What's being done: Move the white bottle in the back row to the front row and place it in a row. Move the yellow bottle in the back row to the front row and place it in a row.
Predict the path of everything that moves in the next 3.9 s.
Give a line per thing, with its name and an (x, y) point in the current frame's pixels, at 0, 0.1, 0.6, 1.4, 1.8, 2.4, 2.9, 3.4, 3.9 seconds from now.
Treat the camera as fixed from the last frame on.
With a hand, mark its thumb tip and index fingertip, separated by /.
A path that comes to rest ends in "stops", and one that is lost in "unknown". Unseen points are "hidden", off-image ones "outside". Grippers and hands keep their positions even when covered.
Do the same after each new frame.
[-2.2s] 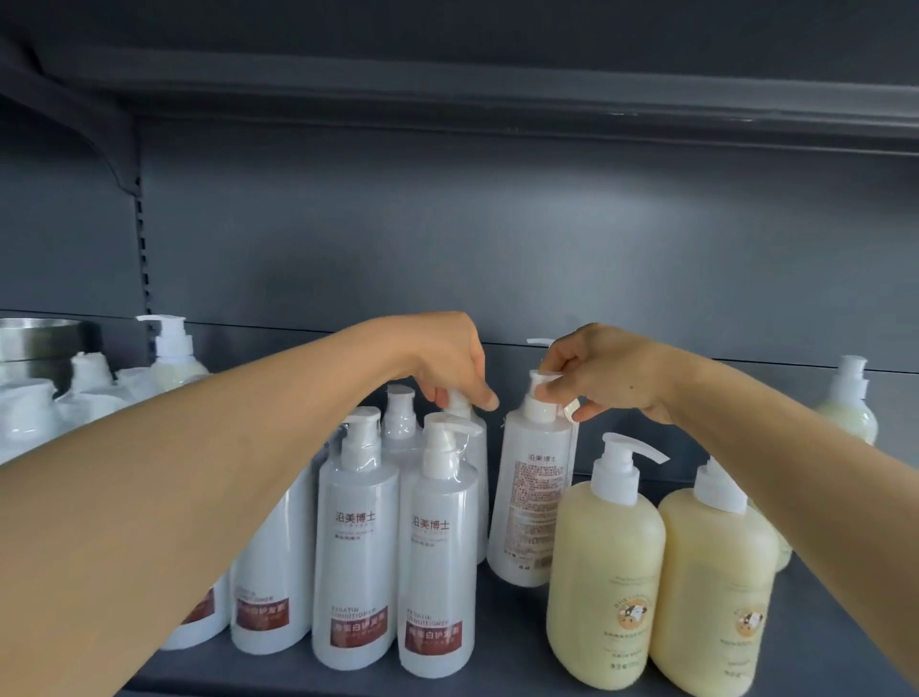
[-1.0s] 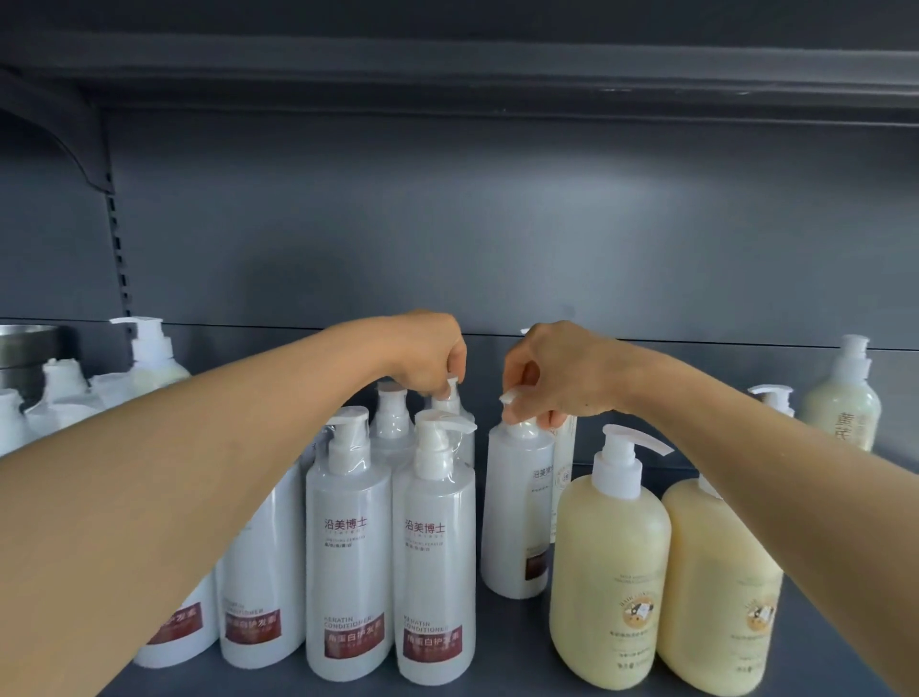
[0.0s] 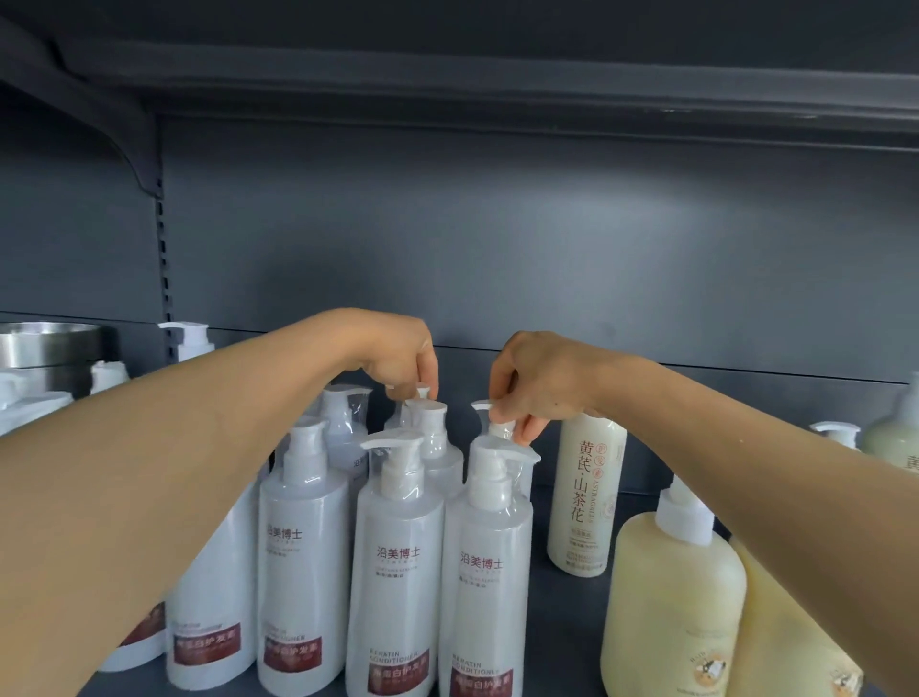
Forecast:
white pump bottle with red label: (495, 457) (492, 457) (505, 494) (505, 494) (505, 494) (505, 494) (505, 494) (505, 494) hidden
white pump bottle with red label: (405, 425) (401, 426) (387, 436) hidden hidden hidden hidden hidden hidden
tall cream pump bottle with red lettering: (587, 486) (587, 486) (587, 486) (587, 486) (587, 486) (590, 470) (659, 426) outside outside
left hand: (400, 394)/(425, 402) (398, 397)/(426, 406) (422, 388)/(440, 377) (593, 379)/(590, 336) (622, 389)/(598, 376) (541, 393)/(528, 357) (564, 381)/(550, 356) (809, 367)/(782, 339) outside
right hand: (495, 411)/(500, 416) (493, 408)/(497, 418) (503, 408)/(492, 391) (736, 394)/(717, 377) (686, 426)/(674, 395) (578, 460)/(571, 439) (645, 403)/(639, 384) outside/(907, 349) outside

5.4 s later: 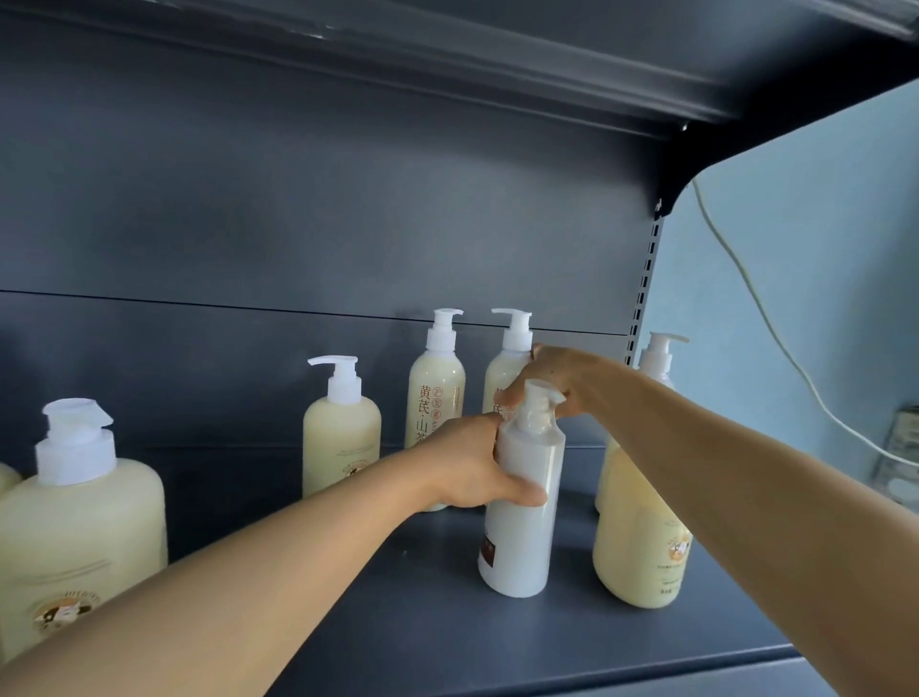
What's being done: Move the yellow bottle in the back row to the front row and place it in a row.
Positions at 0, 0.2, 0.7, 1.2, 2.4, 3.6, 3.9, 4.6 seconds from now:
white pump bottle with red label: (521, 503) (520, 502) (513, 502) (513, 505) (393, 512) (391, 513) (258, 575) outside
squat yellow pump bottle with cow logo: (642, 529) (642, 529) (642, 529) (642, 529) (515, 533) (510, 527) (415, 535) (230, 587)
left hand: (547, 496)/(536, 447) (546, 490)/(535, 440) (537, 495)/(525, 454) (539, 491)/(525, 442) (414, 518)/(401, 436) (426, 510)/(378, 441) (322, 545)/(256, 465) outside
right hand: (497, 406)/(503, 382) (520, 397)/(508, 389) (517, 368)/(534, 357) (601, 387)/(602, 381) (486, 523)/(507, 431) (485, 538)/(508, 443) (375, 540)/(419, 444) (176, 594)/(267, 480)

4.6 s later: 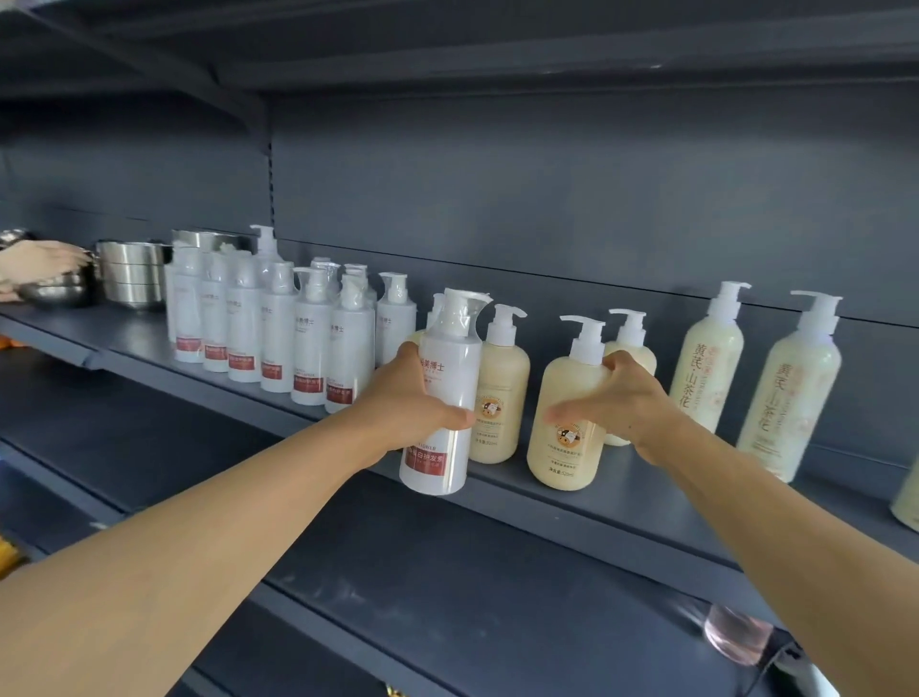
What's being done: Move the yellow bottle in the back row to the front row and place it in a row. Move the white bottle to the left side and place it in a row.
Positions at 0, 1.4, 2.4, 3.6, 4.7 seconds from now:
white pump bottle with red label: (442, 407) (231, 365) (128, 300) (162, 307) (158, 302)
left hand: (474, 413)/(446, 359) (262, 372)/(251, 332) (156, 303)/(140, 276) (178, 319)/(182, 287) (225, 251)/(245, 243)
right hand: (542, 414)/(585, 375) (329, 342)/(373, 303) (193, 269)/(222, 243) (182, 275)/(200, 249) (251, 257)/(281, 251)

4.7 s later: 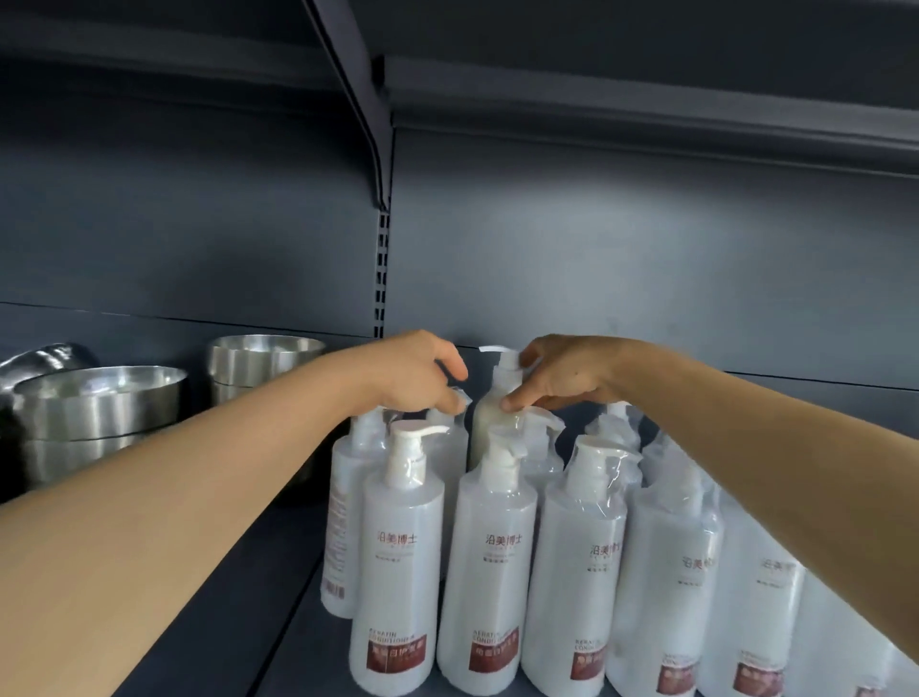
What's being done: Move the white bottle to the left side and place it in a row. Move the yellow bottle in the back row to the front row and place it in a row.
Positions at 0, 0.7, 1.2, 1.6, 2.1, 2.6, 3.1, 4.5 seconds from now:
tall cream pump bottle with red lettering: (497, 417) (498, 420) (583, 339) (805, 285) outside outside outside outside
left hand: (465, 406)/(469, 380) (441, 405)/(465, 399) (481, 401)/(488, 380) (622, 371)/(619, 331) outside outside outside outside
right hand: (503, 410)/(514, 383) (491, 427)/(505, 400) (599, 298)/(616, 287) (870, 226)/(905, 220) outside unknown

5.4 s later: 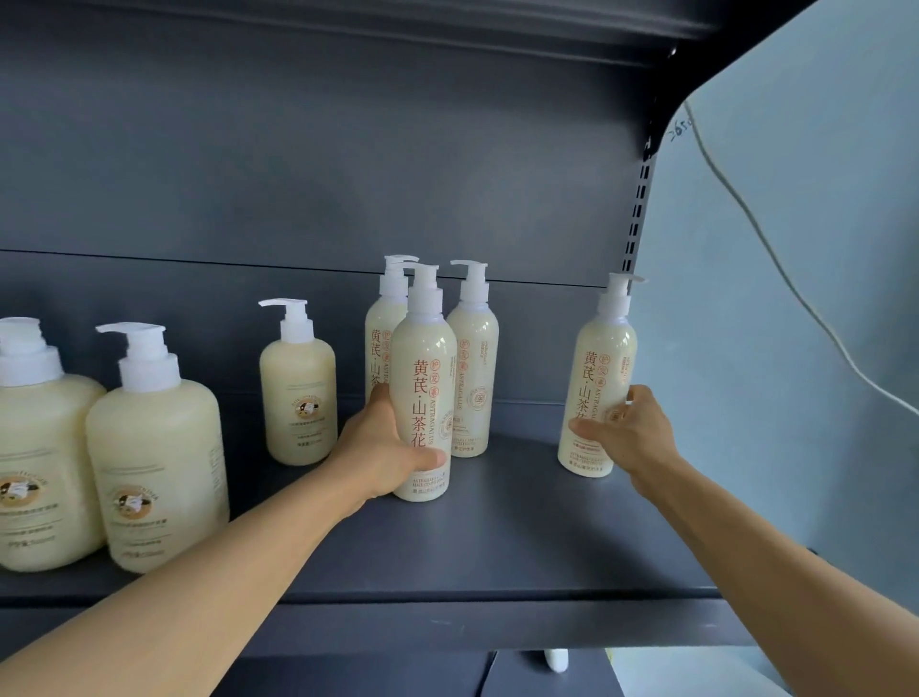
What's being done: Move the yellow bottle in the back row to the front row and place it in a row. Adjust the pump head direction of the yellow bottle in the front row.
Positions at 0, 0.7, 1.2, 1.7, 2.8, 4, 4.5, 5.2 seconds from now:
tall cream pump bottle with red lettering: (472, 374) (472, 374) (472, 374) (472, 374) (472, 374) (472, 374) (472, 374) (483, 354)
tall cream pump bottle with red lettering: (422, 402) (428, 432) (426, 447) stops
tall cream pump bottle with red lettering: (597, 392) (537, 437) (519, 451) (504, 449) stops
tall cream pump bottle with red lettering: (385, 359) (385, 359) (385, 359) (385, 359) (385, 359) (385, 359) (385, 359) (393, 380)
left hand: (445, 462)/(415, 396) (442, 505)/(423, 430) (436, 524)/(423, 440) (428, 539)/(426, 444) (428, 534)/(426, 443) (361, 483)/(390, 414) (365, 299)/(359, 260) (404, 274)/(401, 275)
right hand: (572, 423)/(610, 397) (501, 494)/(535, 438) (486, 513)/(515, 452) (474, 526)/(493, 453) (474, 536)/(502, 449) (538, 437)/(519, 396) (502, 317)/(506, 278) (469, 279)/(477, 282)

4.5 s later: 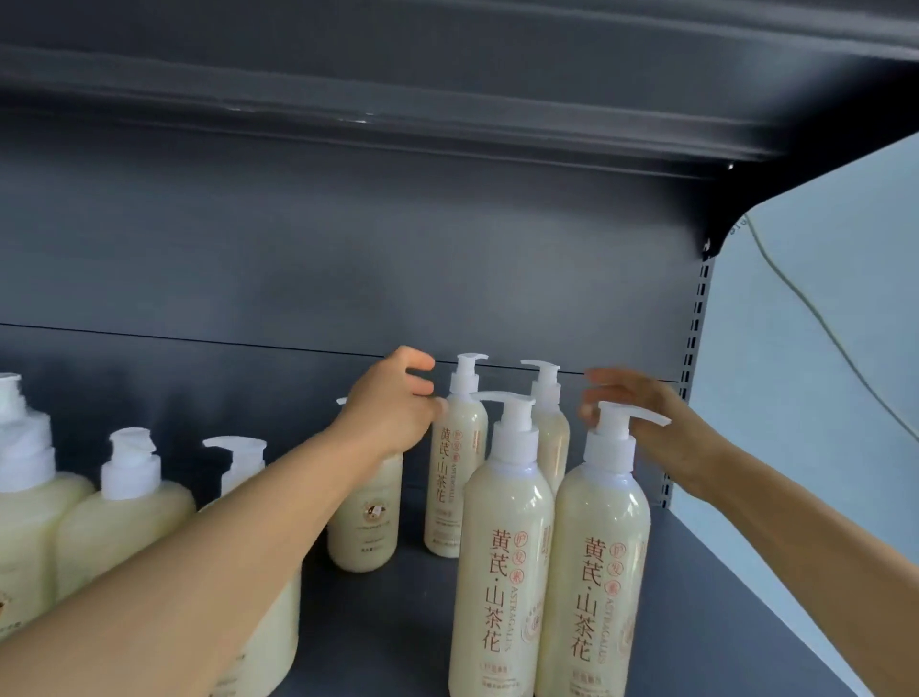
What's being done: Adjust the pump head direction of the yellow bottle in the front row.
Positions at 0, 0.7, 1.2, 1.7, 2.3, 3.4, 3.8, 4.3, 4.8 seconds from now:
tall cream pump bottle with red lettering: (550, 446) (550, 448) (564, 462) stops
tall cream pump bottle with red lettering: (455, 471) (455, 471) (460, 490) (457, 502) (471, 495) (478, 464) (479, 464) (466, 501) (468, 497)
left hand: (443, 402)/(435, 361) (474, 372)/(468, 369) (493, 378)/(468, 381) (496, 386)/(483, 356) (531, 397)/(539, 384) (523, 401)/(533, 384) (518, 401)/(529, 383) (520, 393)/(521, 398) (518, 378)/(507, 381)
right hand: (582, 427)/(581, 383) (539, 379)/(545, 380) (569, 398)/(571, 401) (571, 406)/(564, 405) (579, 408)/(570, 409) (584, 406)/(574, 406) (579, 406)/(571, 411) (594, 403)/(569, 401) (594, 402)/(570, 400)

